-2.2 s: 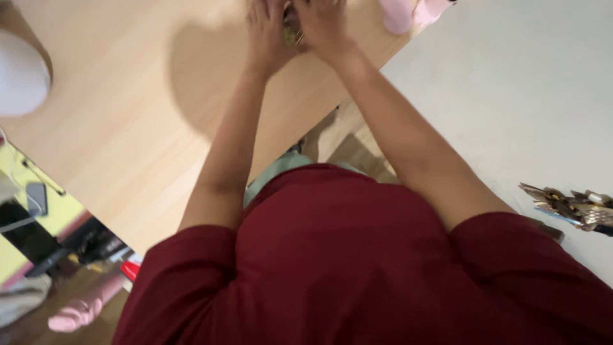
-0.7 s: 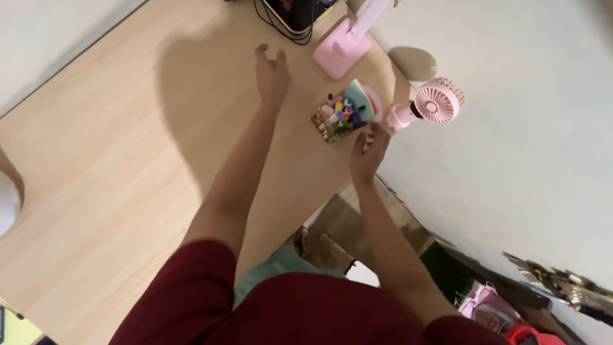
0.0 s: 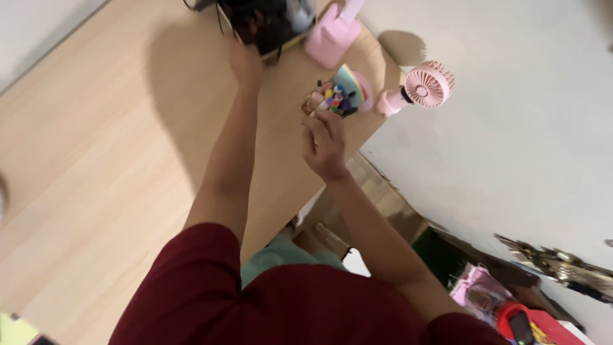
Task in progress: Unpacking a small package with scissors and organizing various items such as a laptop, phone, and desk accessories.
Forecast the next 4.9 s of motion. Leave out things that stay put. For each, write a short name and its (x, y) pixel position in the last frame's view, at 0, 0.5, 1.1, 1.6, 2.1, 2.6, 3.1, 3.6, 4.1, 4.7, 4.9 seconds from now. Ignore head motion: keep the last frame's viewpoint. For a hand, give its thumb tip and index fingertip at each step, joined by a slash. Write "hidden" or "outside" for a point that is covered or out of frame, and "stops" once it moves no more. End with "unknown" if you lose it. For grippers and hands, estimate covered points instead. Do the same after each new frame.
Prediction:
black floral tray with gold rim: (263, 24) (220, 121) (234, 158) (224, 163) stops
black headset with cable: (244, 11) (198, 108) (205, 157) (206, 144) (180, 168) (172, 156) (137, 165) (81, 224) (96, 247) (41, 292) (13, 299)
small clear plastic container: (300, 14) (271, 130) (277, 155) (277, 159) (256, 157) (260, 147) (264, 106) (275, 105) stops
dark phone in black case: hidden (226, 130) (231, 175) (209, 186) (209, 186) (209, 186) (209, 186) (215, 154) (206, 146) (129, 258) (135, 251)
left hand: (249, 43)/(238, 33) (223, 157)/(209, 149) (222, 181)/(199, 176) (221, 153)/(208, 141) (231, 178)/(202, 139) (202, 156)/(190, 141) (164, 160)/(135, 147) (92, 242)/(73, 227) (89, 265)/(88, 254) (51, 301)/(24, 290) (47, 294)/(17, 310)
right hand: (308, 125)/(305, 119) (262, 177)/(258, 162) (268, 187)/(259, 168) (249, 192)/(247, 183) (252, 171)/(245, 168) (265, 157)/(258, 128) (270, 116)/(263, 82) (226, 163)/(226, 127) (215, 161)/(226, 108) (165, 276)/(131, 245) (169, 275)/(131, 249)

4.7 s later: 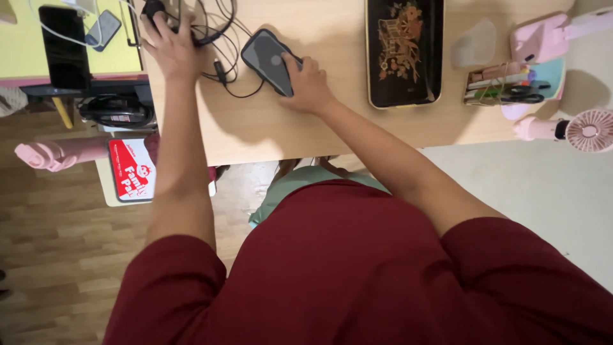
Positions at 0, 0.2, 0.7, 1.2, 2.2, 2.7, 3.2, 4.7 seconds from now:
black floral tray with gold rim: (404, 48) (404, 48) (402, 44) (348, 46) (258, 40) stops
black headset with cable: (192, 27) (180, 5) stops
dark phone in black case: (272, 61) (271, 63) (297, 81) stops
pink desk lamp: (539, 39) (539, 39) (539, 39) (539, 39) (539, 39) (544, 35) outside (176, 95)
left hand: (194, 41)/(187, 13) (213, 27)/(183, 19) (363, 50)/(354, 37) (301, 62)/(300, 52) (398, 28)/(408, 17) outside outside (194, 90)/(189, 74)
right hand: (281, 100)/(286, 51) (282, 103)/(280, 55) (420, 80)/(434, 64) (368, 97)/(380, 86) (440, 42)/(444, 36) outside outside (169, 76)/(183, 52)

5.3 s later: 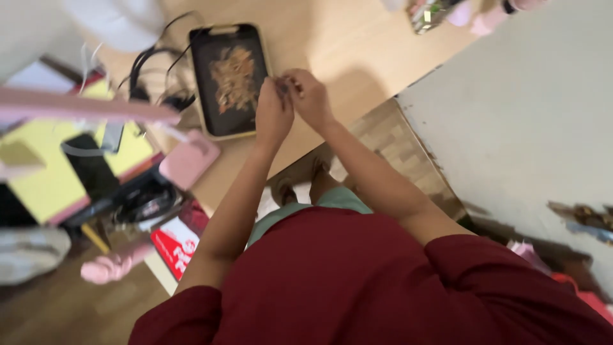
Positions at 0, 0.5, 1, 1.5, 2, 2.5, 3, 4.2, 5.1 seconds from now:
gold wire pen holder with pens: (431, 11) (431, 11) outside outside outside outside stops
pink computer mouse: (461, 14) (461, 14) (461, 14) (461, 14) (461, 14) (461, 14) outside (269, 22) (281, 39)
pink handheld fan: (503, 11) (503, 11) (503, 11) (503, 11) (503, 11) (503, 11) (504, 3) (304, 15) (312, 20)
left hand: (286, 91)/(281, 84) (386, 29)/outside (409, 4)/outside outside (217, 3)/outside (429, 27)/outside (455, 6)/outside (283, 26)/(272, 22) (262, 35)/(258, 28)
right hand: (287, 81)/(285, 73) (425, 31)/(449, 24) (419, 7)/outside (294, 3)/outside (239, 12)/outside (472, 29)/(491, 31) (482, 9)/(491, 3) (298, 31)/(301, 22) (295, 59)/(286, 45)

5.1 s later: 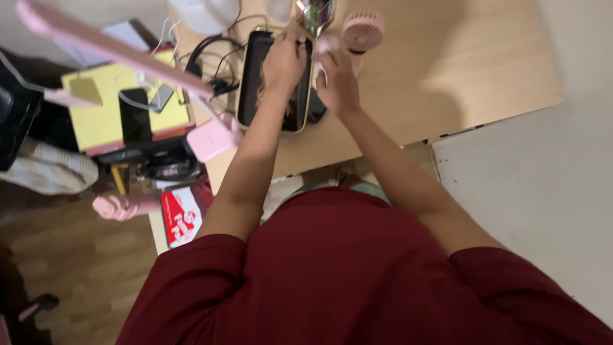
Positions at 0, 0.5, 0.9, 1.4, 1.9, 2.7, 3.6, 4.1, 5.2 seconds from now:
dark red cloth bundle: (203, 196) (203, 196) (203, 196) (203, 196) (209, 219) (219, 193) stops
beige cloth: hidden hidden hidden hidden hidden hidden (217, 194) outside outside
left hand: (302, 44)/(301, 37) (263, 107)/(257, 98) (239, 180)/(233, 176) (194, 267)/(190, 266) (157, 243)/(155, 239) (164, 182)/(166, 178) (218, 211)/(223, 210) outside outside
right hand: (325, 73)/(319, 58) (282, 106)/(269, 92) (254, 167)/(240, 166) (213, 233)/(204, 238) (189, 223)/(185, 204) (205, 143)/(210, 142) (217, 227)/(220, 214) outside outside

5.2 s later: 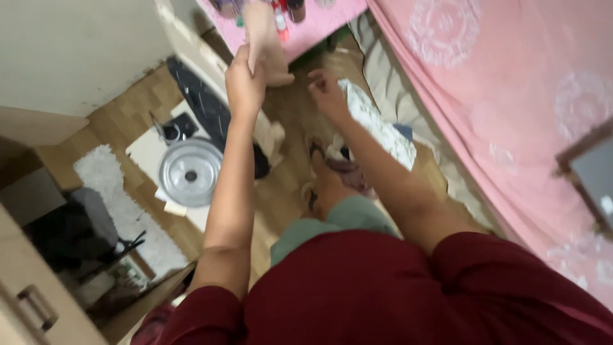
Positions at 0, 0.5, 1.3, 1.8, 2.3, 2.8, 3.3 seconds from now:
beige cloth: (265, 43) outside outside (90, 155) outside outside outside
small red spray bottle with white top: (282, 25) (282, 25) outside (122, 180) outside outside outside
small clear bottle cap: hidden hidden outside (119, 163) outside outside hidden
left hand: (260, 59)/(254, 45) outside (231, 6)/outside (151, 188)/(114, 181) outside outside outside
right hand: (310, 87)/(311, 74) (285, 38)/(279, 14) (265, 1)/outside (125, 187)/(105, 163) outside outside outside

